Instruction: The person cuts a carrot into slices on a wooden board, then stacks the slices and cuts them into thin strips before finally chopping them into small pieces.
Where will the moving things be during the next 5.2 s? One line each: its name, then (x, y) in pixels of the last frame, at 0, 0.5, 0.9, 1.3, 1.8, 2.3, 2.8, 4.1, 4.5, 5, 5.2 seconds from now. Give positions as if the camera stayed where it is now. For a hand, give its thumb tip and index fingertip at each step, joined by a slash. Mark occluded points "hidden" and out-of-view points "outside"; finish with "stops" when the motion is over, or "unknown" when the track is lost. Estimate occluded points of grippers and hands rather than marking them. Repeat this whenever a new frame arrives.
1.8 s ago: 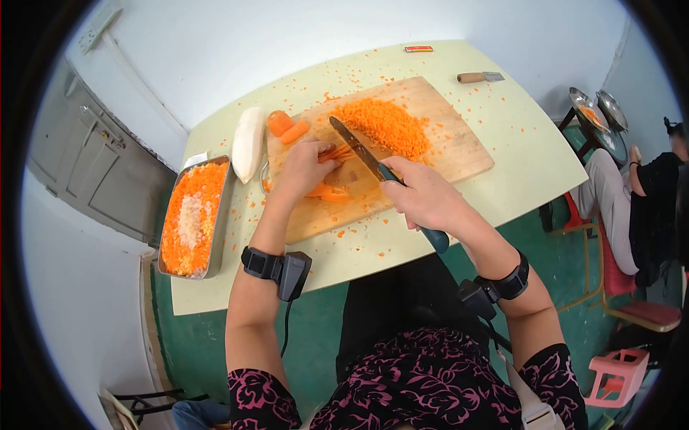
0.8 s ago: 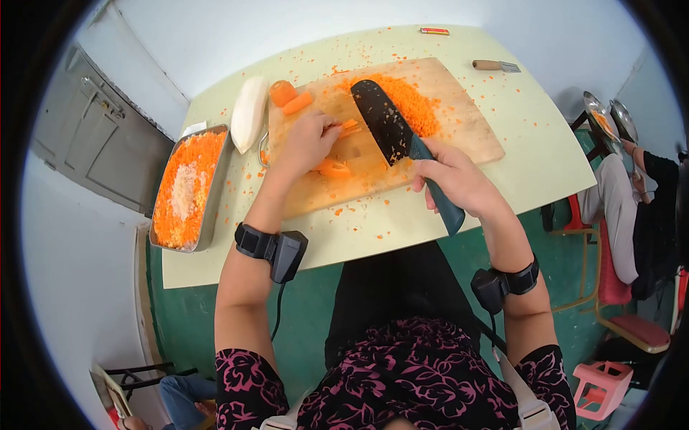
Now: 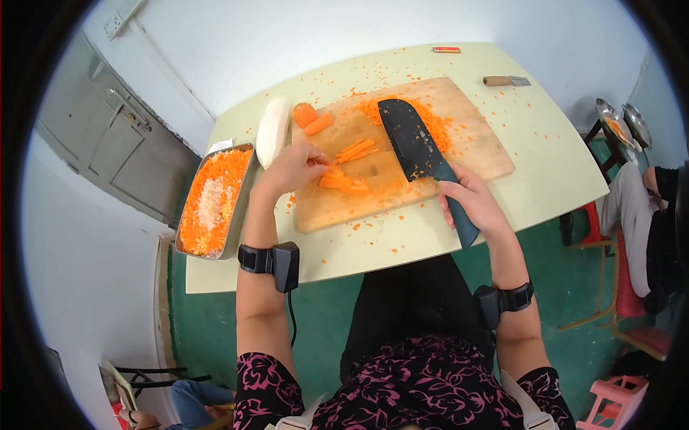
large black knife with teal handle: (424, 157) (430, 160) (433, 163) (434, 167) (431, 163) (431, 162) (428, 162) (397, 154) (396, 160) (398, 150) (401, 155)
stack of flat carrot slices: (340, 181) (342, 184) (346, 186) (352, 186) (297, 165) (303, 153) (299, 160) stops
left hand: (324, 168)/(321, 161) (339, 190)/(333, 178) (343, 193)/(342, 178) (347, 194)/(352, 174) (300, 166)/(296, 154) (303, 151)/(305, 142) (358, 159)/(351, 146) (357, 154)/(353, 151) stops
right hand: (442, 184)/(430, 169) (442, 188)/(432, 176) (442, 189)/(439, 187) (440, 186)/(436, 183) (440, 188)/(434, 183) (439, 189)/(433, 180) (440, 191)/(430, 174) (441, 188)/(425, 149) (435, 188)/(421, 151) (425, 176)/(420, 147) (428, 178)/(422, 150)

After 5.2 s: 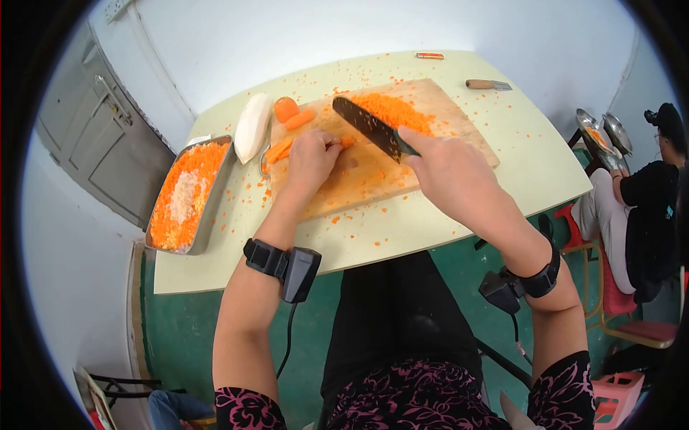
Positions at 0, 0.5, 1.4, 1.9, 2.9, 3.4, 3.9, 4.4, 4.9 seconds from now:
large black knife with teal handle: (385, 139) (395, 141) (375, 135) (375, 145) (372, 149) (371, 150) (369, 150) (363, 144) (363, 136)
right hand: (414, 161)/(408, 134) (421, 163)/(415, 139) (417, 160)/(402, 134) (411, 167)/(398, 138) (410, 173)/(396, 148) (406, 174)/(399, 157) (406, 179)/(395, 152) (394, 176)/(391, 146) (402, 168)/(393, 143)

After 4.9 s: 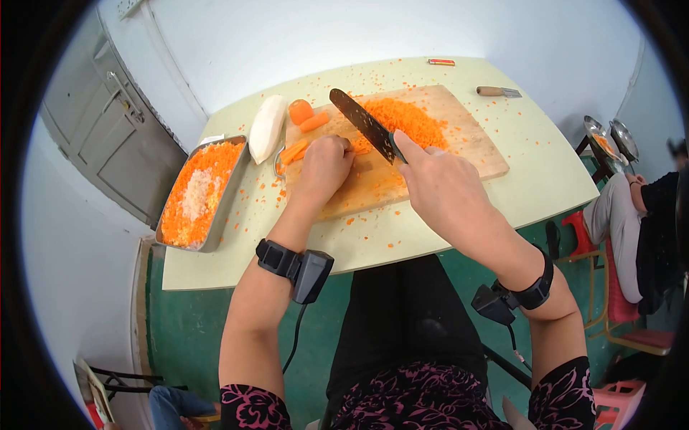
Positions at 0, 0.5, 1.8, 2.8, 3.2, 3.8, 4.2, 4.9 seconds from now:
large black knife with teal handle: (380, 139) (378, 149) (398, 152) (405, 148) (404, 154) (404, 157) (395, 143) (386, 132)
left hand: (349, 153)/(348, 149) (348, 152)/(346, 149) (391, 145)/(382, 139) (397, 135)/(381, 123) (384, 150)/(377, 144) (335, 143)/(335, 146) (341, 156)/(337, 148) (348, 154)/(345, 150)
right hand: (418, 171)/(409, 146) (405, 173)/(400, 144) (441, 174)/(452, 158) (453, 180)/(463, 161) (443, 185)/(456, 165) (456, 194)/(452, 163) (439, 186)/(433, 149) (431, 178)/(423, 141)

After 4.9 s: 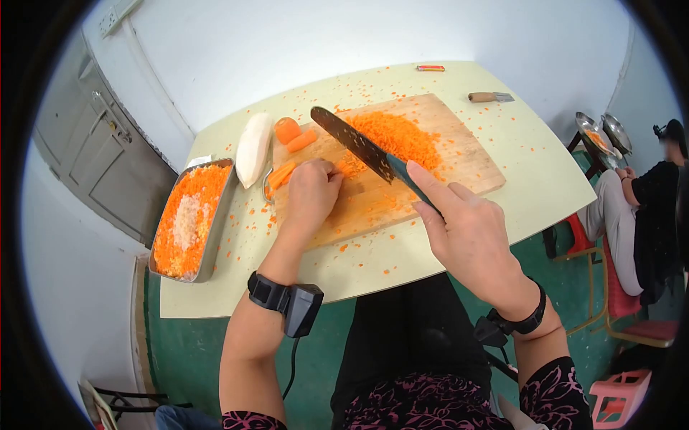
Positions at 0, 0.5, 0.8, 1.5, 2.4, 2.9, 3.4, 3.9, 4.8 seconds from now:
large black knife with teal handle: (377, 160) (369, 178) (374, 174) (368, 171) (363, 184) (366, 182) (363, 183) (355, 167) (359, 175)
right hand: (425, 207)/(417, 168) (419, 220)/(402, 180) (422, 211)/(406, 173) (418, 221)/(402, 181) (408, 221)/(398, 183) (408, 216)/(400, 179) (405, 218)/(395, 182) (403, 214)/(392, 174) (405, 220)/(393, 181)

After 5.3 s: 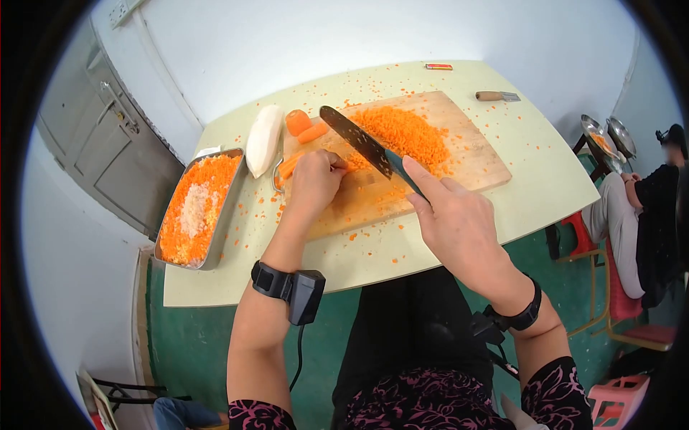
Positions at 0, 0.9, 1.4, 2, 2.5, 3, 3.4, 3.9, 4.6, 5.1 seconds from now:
large black knife with teal handle: (377, 156) (369, 177) (361, 176) (358, 176) (357, 177) (354, 170) (355, 179) (355, 174) (360, 173) (355, 177)
bunch of thin carrot strips: (348, 167) (339, 170) stops
left hand: (340, 171)/(342, 166) (333, 174)/(335, 168) (331, 173)/(333, 169) (332, 173)/(332, 169) (329, 175)/(332, 172) (327, 175)/(330, 172) (330, 175)/(328, 174) (329, 176)/(326, 174) (331, 173)/(331, 168) (331, 172)/(327, 172)
right hand: (416, 201)/(411, 164) (413, 212)/(399, 173) (402, 209)/(393, 175) (398, 209)/(390, 173) (402, 210)/(391, 175) (398, 208)/(389, 171) (397, 214)/(387, 180) (394, 214)/(386, 180) (398, 209)/(390, 173) (394, 213)/(386, 178)

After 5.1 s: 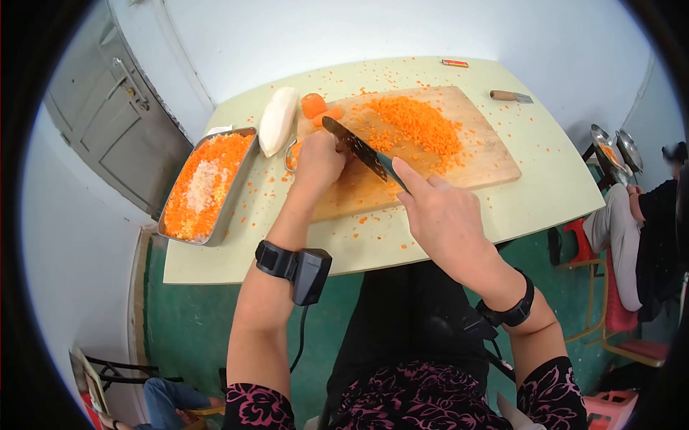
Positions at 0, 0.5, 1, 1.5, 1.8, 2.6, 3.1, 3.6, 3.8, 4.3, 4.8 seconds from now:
large black knife with teal handle: (371, 159) (369, 152) (370, 153) (367, 160) (364, 158) (388, 154) (396, 142) (392, 141) (400, 148) (404, 141) (380, 177)
left hand: (345, 156)/(341, 155) (344, 155)/(337, 155) (341, 157)/(344, 153) (310, 143)/(313, 142) (316, 147)/(318, 143) (319, 149)/(317, 144) (320, 150)/(317, 145) (320, 150)/(316, 146) (319, 150)/(317, 149) (320, 149)/(315, 145) (315, 143)/(314, 140)
right hand: (407, 197)/(402, 162) (407, 194)/(402, 158) (407, 185)/(402, 150) (414, 197)/(398, 157) (400, 191)/(388, 156) (422, 184)/(420, 153) (427, 180)/(425, 148) (425, 181)/(423, 149) (432, 177)/(430, 144) (436, 173)/(436, 141) (424, 207)/(423, 177)

